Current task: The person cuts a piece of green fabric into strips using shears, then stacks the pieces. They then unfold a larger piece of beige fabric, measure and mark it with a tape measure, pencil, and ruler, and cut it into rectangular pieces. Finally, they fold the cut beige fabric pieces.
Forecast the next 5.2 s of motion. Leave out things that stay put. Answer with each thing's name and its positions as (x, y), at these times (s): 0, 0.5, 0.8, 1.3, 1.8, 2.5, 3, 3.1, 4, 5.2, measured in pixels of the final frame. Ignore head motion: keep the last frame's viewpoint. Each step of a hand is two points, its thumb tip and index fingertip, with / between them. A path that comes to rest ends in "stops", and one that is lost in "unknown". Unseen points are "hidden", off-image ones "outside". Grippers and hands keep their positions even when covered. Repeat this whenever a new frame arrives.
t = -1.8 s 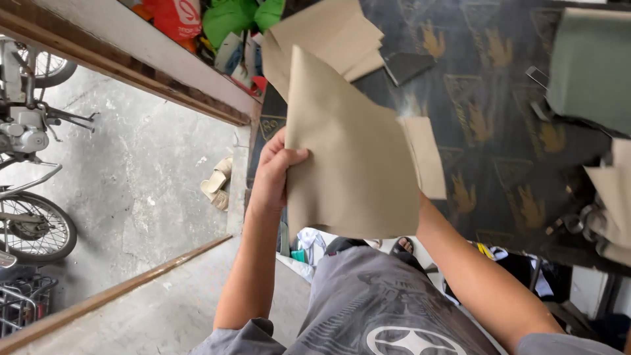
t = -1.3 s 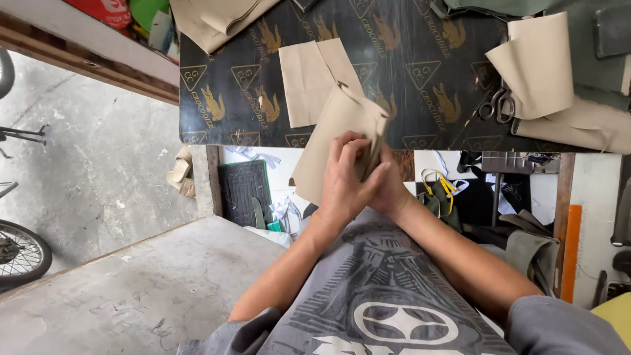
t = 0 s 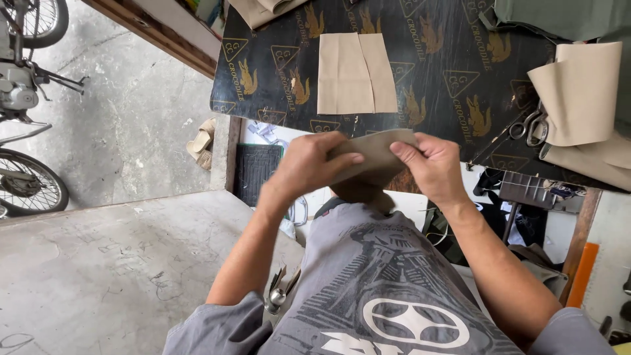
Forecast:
beige fabric panel with curved notch: (370, 163) (398, 149) (412, 144) (417, 137) (410, 129) (351, 117) (320, 98) (323, 100) (326, 94) (324, 88)
left hand: (357, 157)/(348, 153) (337, 139)/(335, 136) (347, 132)/(342, 122) (358, 116)/(353, 112) (347, 116)/(343, 109) (332, 112)/(329, 112) (337, 48)/(328, 48) (340, 51)/(331, 54) (324, 54)/(319, 51) (332, 66)/(334, 47)
right hand: (389, 147)/(387, 151) (453, 135)/(444, 142) (471, 132)/(488, 167) (481, 132)/(471, 144) (470, 126)/(461, 139) (341, 120)/(343, 116) (335, 134)/(344, 146) (340, 136)/(349, 149) (348, 138)/(350, 149) (347, 128)/(352, 142)

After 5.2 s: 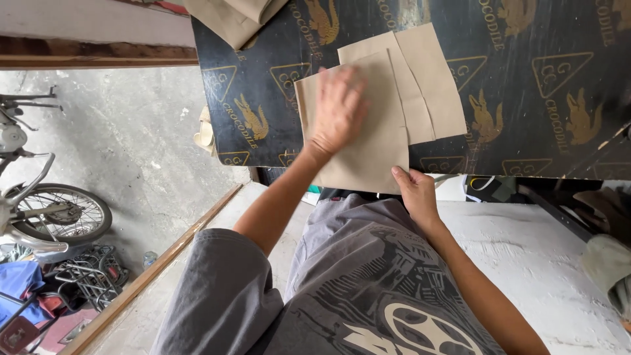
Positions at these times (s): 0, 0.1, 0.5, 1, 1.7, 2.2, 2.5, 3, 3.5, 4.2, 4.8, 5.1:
beige fabric panel with curved notch: (357, 128) (353, 126) (361, 125) (353, 124) (347, 120) stops
metal tailor's shears: outside outside outside outside (419, 205) (412, 182) (412, 180) (409, 165) (407, 154) (402, 131) (395, 104) (394, 98)
left hand: (364, 98)/(363, 76) (384, 115)/(383, 91) (406, 119)/(395, 80) (405, 115)/(392, 74) (392, 98)/(391, 65) (391, 99)/(389, 65) stops
right hand: (394, 170)/(406, 191) (395, 171)/(397, 190) (434, 173)/(434, 171) outside (426, 218)/(414, 233) (400, 201)/(414, 215) (393, 196)/(411, 209) (390, 181)/(412, 194) (387, 168)/(415, 180) (382, 151)/(404, 165) (373, 128)/(398, 143) (372, 120)/(395, 136)

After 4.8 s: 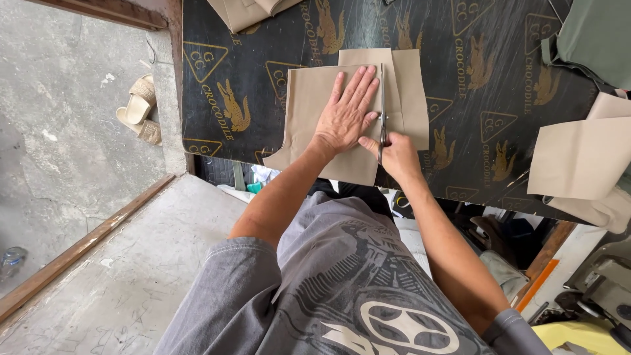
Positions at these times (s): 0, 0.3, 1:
metal tailor's shears: (383, 120) (385, 114) (436, 94)
right hand: (359, 138)/(377, 156) (361, 130)/(377, 149) (438, 120)/(458, 116)

